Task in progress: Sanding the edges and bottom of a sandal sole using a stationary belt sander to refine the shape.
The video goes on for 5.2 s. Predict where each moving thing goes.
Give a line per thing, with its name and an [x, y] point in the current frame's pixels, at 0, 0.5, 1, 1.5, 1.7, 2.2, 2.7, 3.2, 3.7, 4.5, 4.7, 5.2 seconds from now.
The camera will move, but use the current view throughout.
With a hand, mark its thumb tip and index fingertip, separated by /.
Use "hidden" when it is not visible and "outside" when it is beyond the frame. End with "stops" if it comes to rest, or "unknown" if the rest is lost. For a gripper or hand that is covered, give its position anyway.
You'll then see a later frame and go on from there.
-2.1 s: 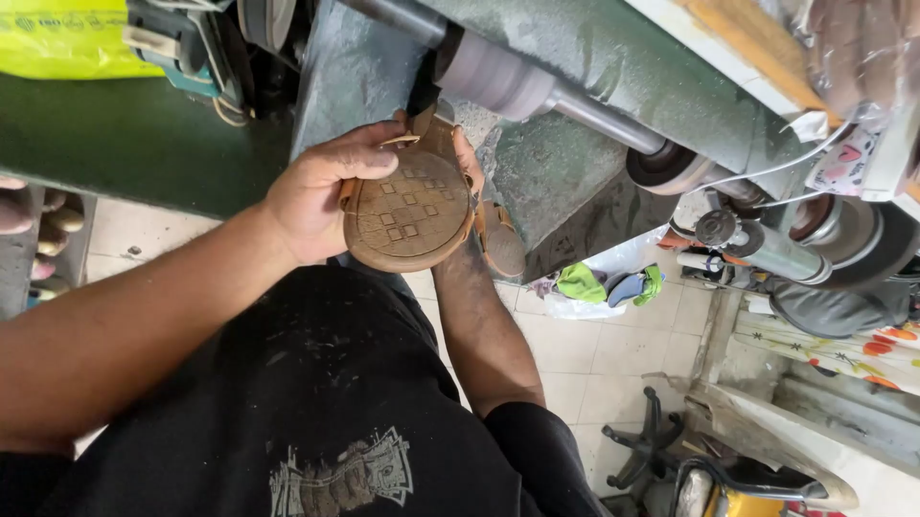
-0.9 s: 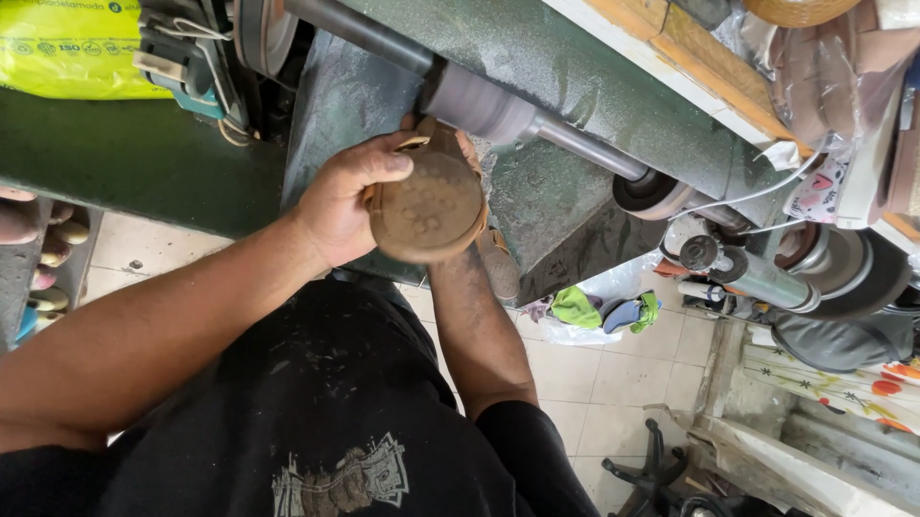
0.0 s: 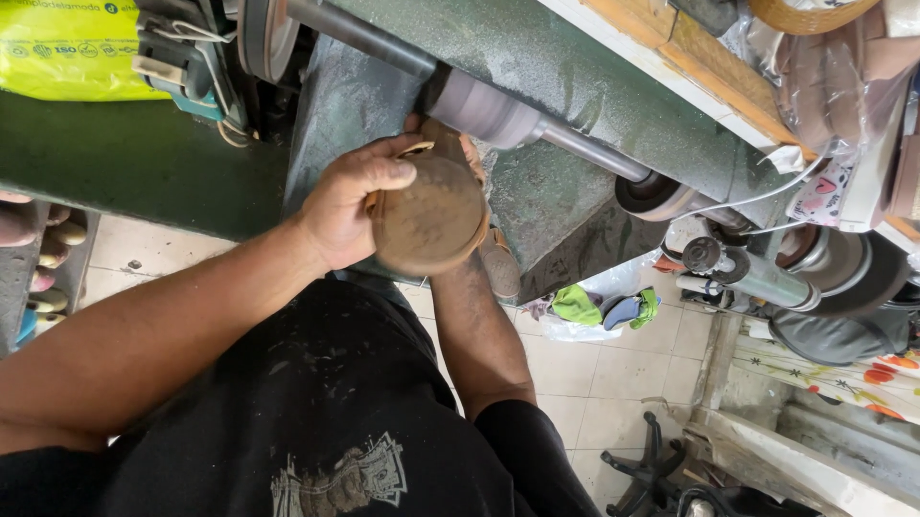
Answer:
tan wedge sandal: [430, 204] [404, 248] [379, 250] [379, 252] [373, 265] [372, 289] [398, 237] [329, 230] [387, 223] [429, 185] [433, 181] [435, 189]
left hand: [412, 177]/[430, 144] [391, 256]/[419, 180] [347, 261]/[377, 211] [343, 258]/[357, 206] [333, 261]/[347, 224] [335, 305]/[368, 240] [370, 237]/[408, 177] [272, 224]/[373, 191] [355, 216]/[423, 164] [410, 168]/[431, 124] stops
right hand: [465, 153]/[460, 110] [458, 166]/[454, 121] [457, 184]/[452, 149] [462, 219]/[470, 168] [448, 230]/[466, 179] [452, 217]/[452, 182] [450, 161]/[411, 141] [417, 192]/[454, 174] unknown

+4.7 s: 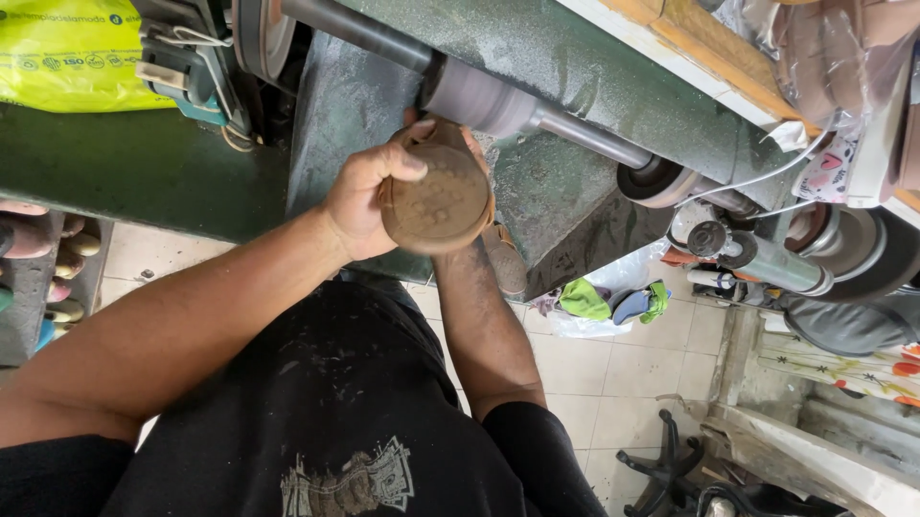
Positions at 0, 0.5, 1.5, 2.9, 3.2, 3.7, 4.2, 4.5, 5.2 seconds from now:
tan wedge sandal: [437, 190] [439, 197] [441, 194] [436, 204] [440, 194] [439, 199] [429, 234] [432, 211] [435, 202]
left hand: [421, 172]/[441, 129] [420, 175]/[436, 132] [424, 174]/[441, 128] [415, 194]/[437, 139] [420, 177]/[440, 130] [420, 182]/[441, 133] [406, 212]/[437, 158] [412, 192]/[436, 137] [415, 185]/[440, 135]

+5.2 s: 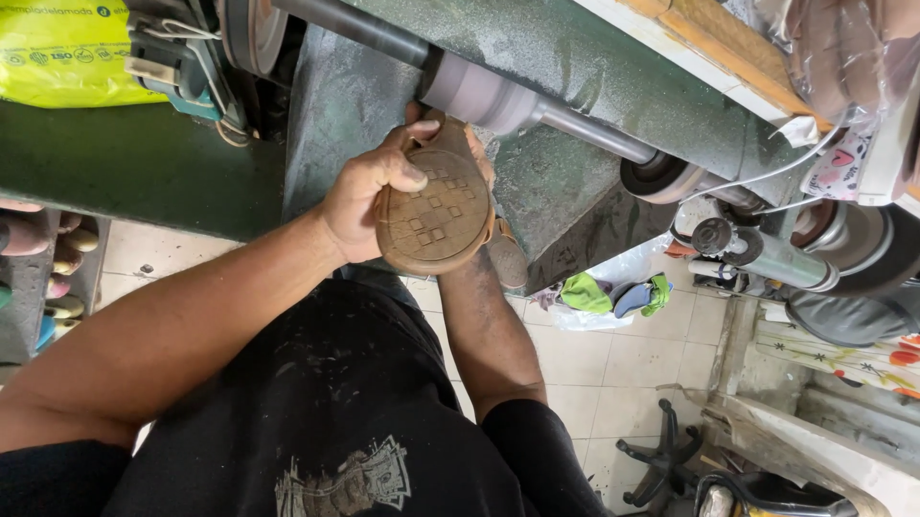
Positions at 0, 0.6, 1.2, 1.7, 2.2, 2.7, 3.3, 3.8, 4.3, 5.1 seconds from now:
tan wedge sandal: [436, 198] [441, 193] [425, 239] [432, 203] [423, 244] [424, 217] [431, 229] [433, 215] [442, 201] [381, 252]
left hand: [415, 182]/[440, 130] [422, 171]/[441, 125] [411, 223]/[440, 155] [408, 185]/[433, 129] [404, 225]/[432, 156] [404, 199]/[433, 139] [412, 217]/[437, 152] [416, 211]/[443, 146] [419, 186]/[441, 133] [352, 317]/[413, 222]
right hand: [489, 238]/[496, 203] [490, 238]/[495, 201] [478, 239]/[484, 203] [487, 236]/[493, 198] [479, 242]/[485, 203] [485, 242]/[493, 202] [483, 243]/[491, 202] [488, 243]/[497, 200] [468, 203]/[478, 153] [439, 217]/[460, 164]

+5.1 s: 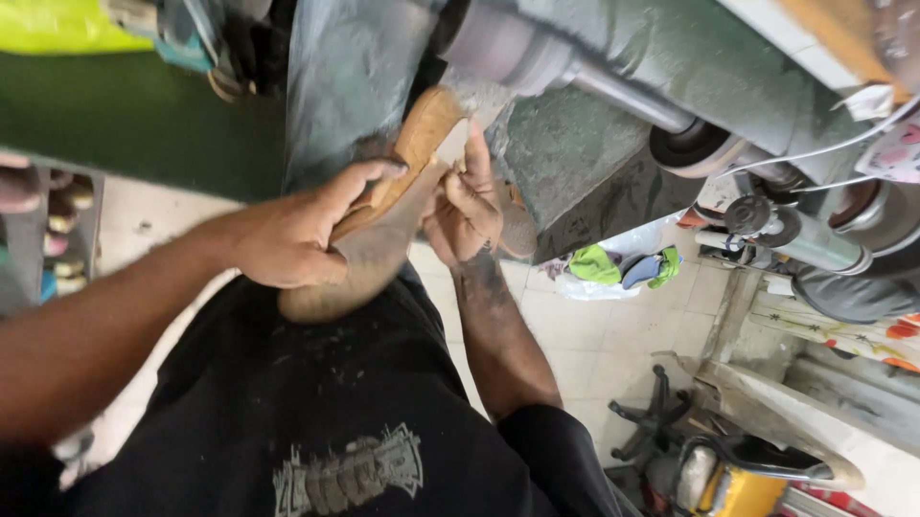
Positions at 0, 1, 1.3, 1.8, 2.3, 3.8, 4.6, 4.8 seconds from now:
tan wedge sandal: [385, 213] [337, 233] [355, 205] [355, 215] [396, 203] [416, 198] [412, 182] [413, 191]
left hand: [354, 284]/[421, 181] [273, 223]/[300, 242] [283, 224]/[320, 214] [307, 245]/[367, 166] [369, 187]/[414, 131] [396, 178]/[442, 115] [386, 169]/[432, 98] [385, 180]/[433, 107]
right hand: [449, 175]/[474, 115] [339, 276]/[387, 233] [346, 241]/[418, 188] [440, 159]/[435, 119] [457, 124]/[425, 95] [467, 110]/[432, 83] [465, 96]/[428, 69] [466, 99]/[429, 73]

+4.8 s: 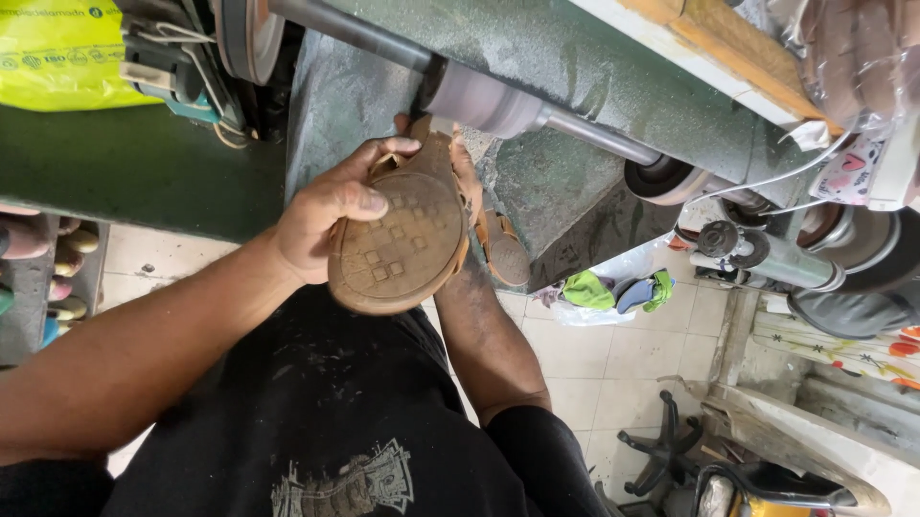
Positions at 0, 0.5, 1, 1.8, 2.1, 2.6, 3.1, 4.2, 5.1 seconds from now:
tan wedge sandal: [404, 225] [412, 236] [424, 212] [418, 221] [304, 235] [308, 236] [395, 224] [406, 242] [423, 224]
left hand: [377, 217]/[419, 149] [388, 228]/[431, 156] [403, 200]/[436, 139] [395, 212]/[431, 147] [257, 206]/[353, 189] [254, 214]/[353, 193] [357, 205]/[403, 147] [377, 222]/[418, 158] [396, 212]/[439, 145]
right hand: [451, 141]/[416, 119] [453, 158]/[416, 138] [460, 148]/[423, 131] [458, 159]/[420, 144] [431, 204]/[432, 159] [427, 188]/[433, 157] [450, 145]/[437, 117] [452, 139]/[440, 101] [453, 149]/[443, 102]

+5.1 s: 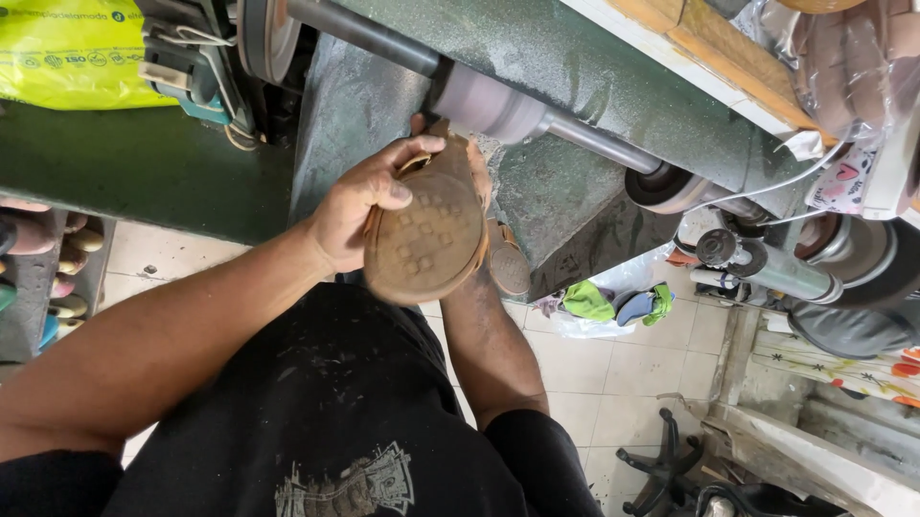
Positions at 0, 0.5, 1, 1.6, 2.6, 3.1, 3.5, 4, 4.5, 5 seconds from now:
tan wedge sandal: [427, 223] [388, 274] [392, 290] [381, 304] [404, 263] [370, 262] [418, 230] [431, 204] [430, 200] [423, 233]
left hand: [401, 207]/[445, 145] [369, 269]/[413, 194] [363, 255]/[389, 236] [321, 300]/[350, 283] [335, 296]/[351, 275] [376, 224]/[371, 215] [416, 175]/[424, 169] [418, 148]/[420, 151] [408, 146]/[424, 150] [412, 175]/[426, 171]
right hand: [458, 150]/[449, 105] [453, 184]/[447, 137] [408, 332]/[404, 297] [403, 360]/[452, 301] [482, 265]/[477, 253] [449, 186]/[439, 159] [463, 144]/[420, 127] [460, 124]/[425, 110] [462, 116]/[423, 100] [462, 135]/[420, 118]

